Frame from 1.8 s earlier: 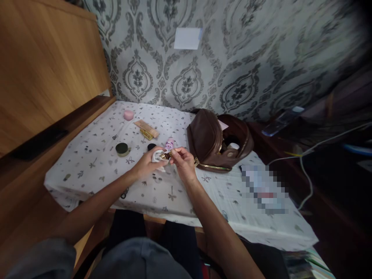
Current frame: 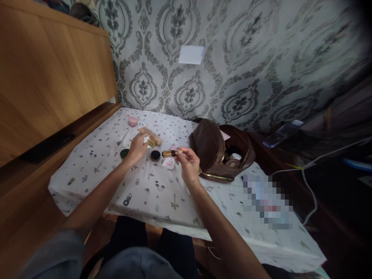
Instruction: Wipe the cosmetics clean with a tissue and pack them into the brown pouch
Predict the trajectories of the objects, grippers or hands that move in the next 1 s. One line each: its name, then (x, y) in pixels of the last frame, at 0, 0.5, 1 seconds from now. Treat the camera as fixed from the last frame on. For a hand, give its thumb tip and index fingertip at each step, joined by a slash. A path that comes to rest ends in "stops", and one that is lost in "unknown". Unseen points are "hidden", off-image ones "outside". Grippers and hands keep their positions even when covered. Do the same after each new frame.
shiny gold cosmetic tube: (152, 143) (156, 145) (159, 148)
right hand: (178, 150)/(178, 150) (160, 142)/(160, 141) (169, 145)/(164, 147)

